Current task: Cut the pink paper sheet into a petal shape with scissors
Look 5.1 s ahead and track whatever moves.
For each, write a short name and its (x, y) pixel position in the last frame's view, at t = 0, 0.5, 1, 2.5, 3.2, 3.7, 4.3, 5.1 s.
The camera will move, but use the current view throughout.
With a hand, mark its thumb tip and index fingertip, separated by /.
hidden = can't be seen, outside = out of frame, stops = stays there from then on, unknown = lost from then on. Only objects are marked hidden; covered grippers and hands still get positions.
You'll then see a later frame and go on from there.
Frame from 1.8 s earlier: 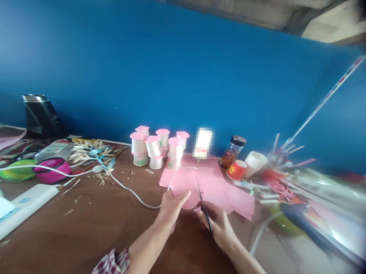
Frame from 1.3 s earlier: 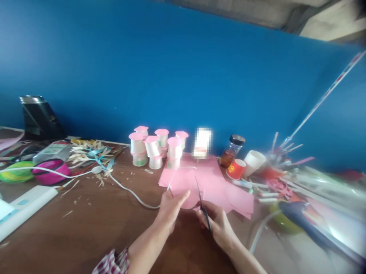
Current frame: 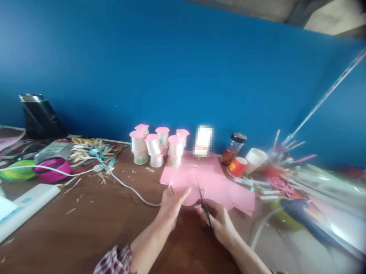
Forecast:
right hand: (199, 209)/(196, 206) (199, 209)/(196, 203) (199, 210)/(196, 205) (198, 209)/(199, 215) (199, 210)/(201, 217) (198, 209)/(199, 216) (198, 209)/(201, 216) (198, 210)/(198, 214)

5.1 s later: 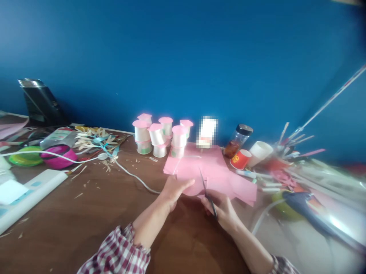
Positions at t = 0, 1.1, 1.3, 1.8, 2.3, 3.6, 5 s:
left hand: (195, 179)/(192, 177) (196, 180)/(194, 176) (197, 180)/(194, 176) (195, 176)/(193, 178) (198, 179)/(199, 183) stops
right hand: (201, 198)/(201, 202) (201, 198)/(203, 204) (201, 199)/(203, 205) (203, 194)/(201, 197) (200, 196)/(198, 192) stops

